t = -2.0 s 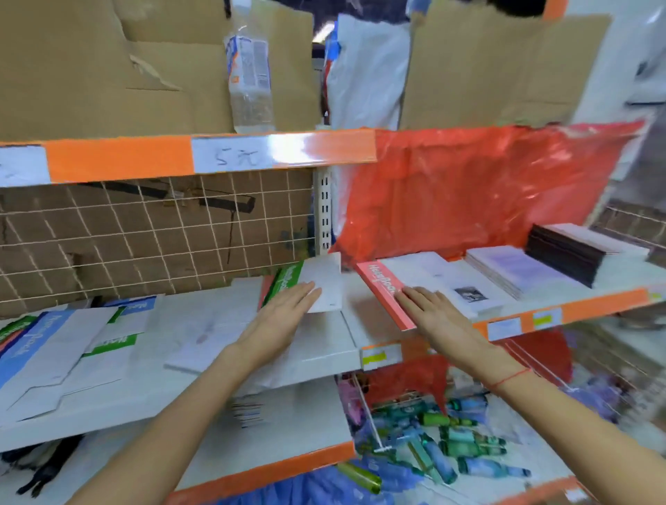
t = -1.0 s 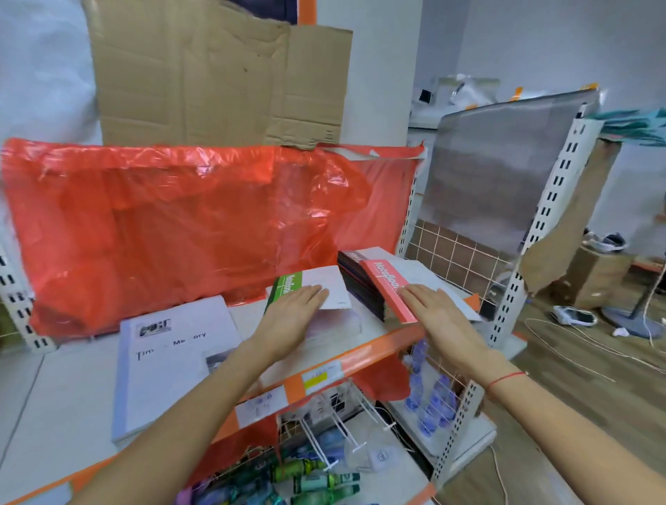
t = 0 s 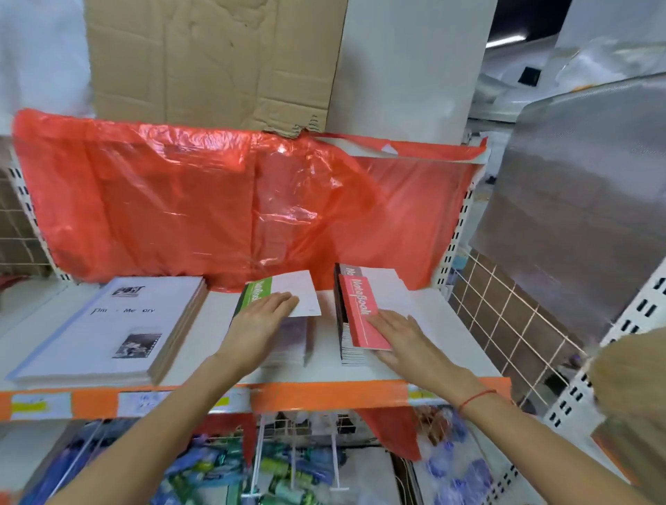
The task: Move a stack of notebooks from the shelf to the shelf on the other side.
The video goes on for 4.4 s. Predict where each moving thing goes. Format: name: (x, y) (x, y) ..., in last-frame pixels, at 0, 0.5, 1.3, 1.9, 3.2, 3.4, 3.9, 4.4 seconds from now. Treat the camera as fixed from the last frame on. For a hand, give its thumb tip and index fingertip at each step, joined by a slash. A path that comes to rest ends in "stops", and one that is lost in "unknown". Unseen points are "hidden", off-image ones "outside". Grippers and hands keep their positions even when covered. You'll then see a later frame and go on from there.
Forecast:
green and white notebook: (279, 295) (278, 292) (270, 298) (280, 289) (380, 297) stops
left hand: (260, 339)/(289, 306) (262, 339)/(288, 304) (253, 335)/(279, 306) (266, 317)/(290, 297) (396, 328)/(390, 304) (390, 326)/(390, 302) (396, 326)/(390, 303) (392, 319)/(383, 302)
right hand: (371, 349)/(365, 314) (363, 334)/(359, 304) (361, 324)/(354, 296) (357, 322)/(354, 296) (443, 308)/(444, 292) (445, 307)/(446, 293) (441, 313)/(441, 295) (425, 309)/(425, 292)

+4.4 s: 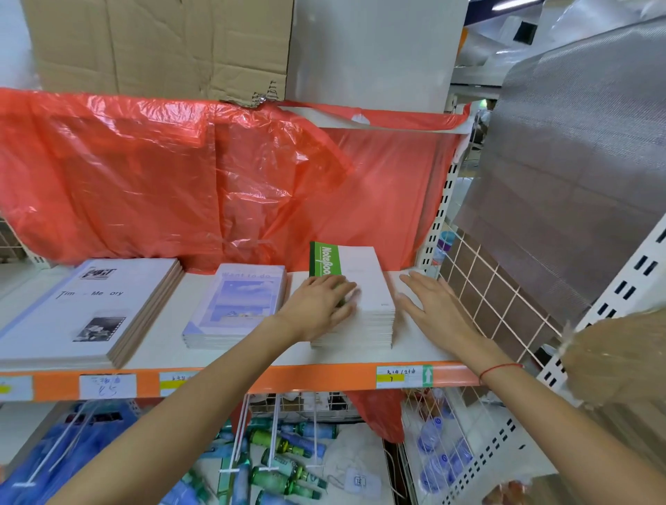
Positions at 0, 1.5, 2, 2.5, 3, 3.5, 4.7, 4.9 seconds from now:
left hand: (356, 302)/(353, 283) outside outside outside outside outside outside outside
right hand: (394, 292)/(398, 273) outside outside outside outside outside outside outside

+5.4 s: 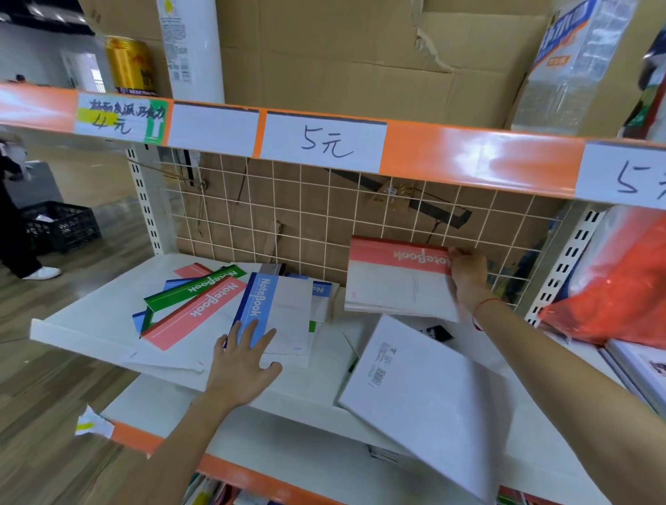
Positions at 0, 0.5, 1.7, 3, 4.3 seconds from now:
blue and white notebook: (275, 313) (280, 318) (303, 321) (306, 365) (450, 372)
red and white notebook: (402, 278) (412, 382) (411, 370) (414, 383) (611, 419)
left hand: (277, 359)/(273, 323) (280, 362)/(279, 327) (304, 352)/(307, 340) (305, 430)/(313, 385) (388, 444)/(456, 389)
right hand: (453, 250)/(445, 255) (404, 321)/(406, 303) (373, 417)/(394, 392) (398, 480)/(398, 453) outside/(619, 446)

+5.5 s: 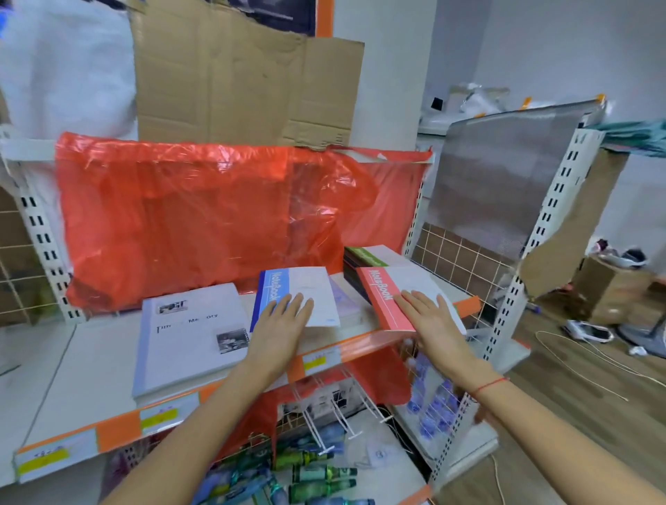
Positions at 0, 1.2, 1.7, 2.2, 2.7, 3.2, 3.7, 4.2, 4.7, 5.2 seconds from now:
blue and white notebook: (296, 298) (310, 285) (303, 284) (303, 287) (305, 286) (308, 286) (338, 259) (381, 267) stops
red and white notebook: (410, 298) (407, 259) (405, 255) (403, 256) (403, 256) (402, 255) (400, 257) hidden hidden hidden
left hand: (286, 329)/(300, 319) (329, 309)/(337, 281) (324, 313)/(330, 281) (324, 311)/(330, 284) (327, 312)/(333, 282) (330, 306)/(335, 282) (359, 271)/(365, 255) (414, 273)/(397, 267) stops
right hand: (435, 349)/(403, 303) (413, 282)/(391, 268) (418, 272)/(386, 265) (413, 274)/(382, 265) (413, 273)/(382, 266) (412, 273)/(381, 266) (408, 253)/(396, 242) (435, 246)/(422, 238) (441, 249)/(417, 246) (441, 250)/(418, 247)

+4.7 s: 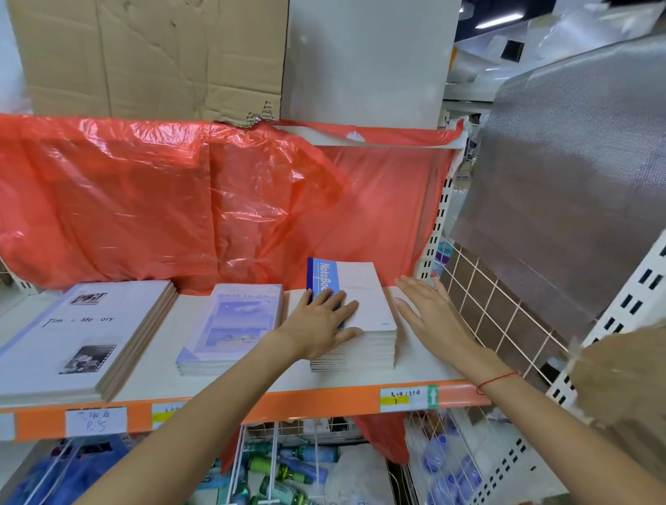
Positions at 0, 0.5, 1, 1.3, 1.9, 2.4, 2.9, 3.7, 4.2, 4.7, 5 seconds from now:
left hand: (358, 328)/(356, 298) (359, 325)/(356, 296) (360, 323)/(355, 293) (305, 312)/(301, 291) outside/(8, 386) outside outside outside outside outside outside
right hand: (397, 298)/(393, 279) (398, 300)/(395, 281) (393, 299)/(390, 279) (345, 300)/(343, 279) (101, 350)/(100, 317) outside outside outside outside outside outside

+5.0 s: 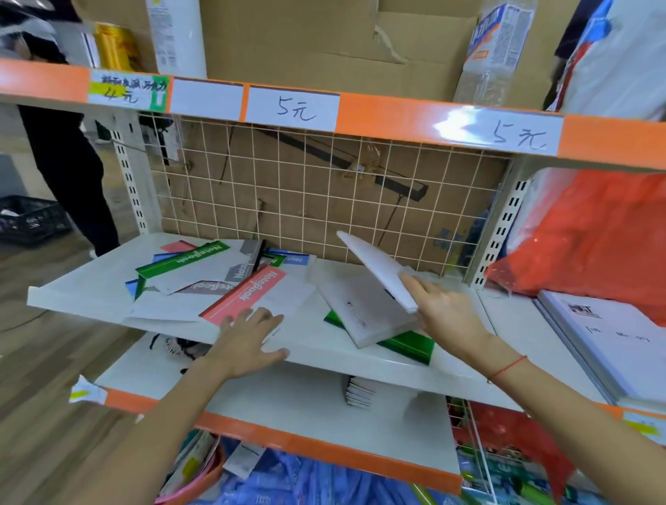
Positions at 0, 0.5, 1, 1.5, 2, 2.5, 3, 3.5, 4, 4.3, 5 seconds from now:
red and white notebook: (257, 301) (267, 306) (271, 311) (274, 306) (276, 307) (274, 310) (278, 311) (284, 300) (467, 287) (614, 320) outside
lavender picture-cover notebook: (380, 270) (394, 309) (397, 308) (391, 288) (396, 269) (405, 300) (408, 304) (422, 301) (629, 284) outside outside
left hand: (289, 349)/(282, 314) (235, 340)/(254, 304) (261, 340)/(268, 310) (265, 333)/(271, 307) (265, 333)/(271, 307) (253, 337)/(272, 304) (259, 344)/(278, 314) (242, 352)/(276, 305) (432, 343)/(472, 299) (603, 360)/(631, 330) outside
right hand: (438, 321)/(411, 285) (397, 352)/(389, 311) (400, 338)/(388, 314) (442, 311)/(415, 293) (434, 228)/(435, 207) (353, 332)/(373, 311) (417, 339)/(388, 308) (432, 332)/(410, 298) outside/(642, 289) outside outside

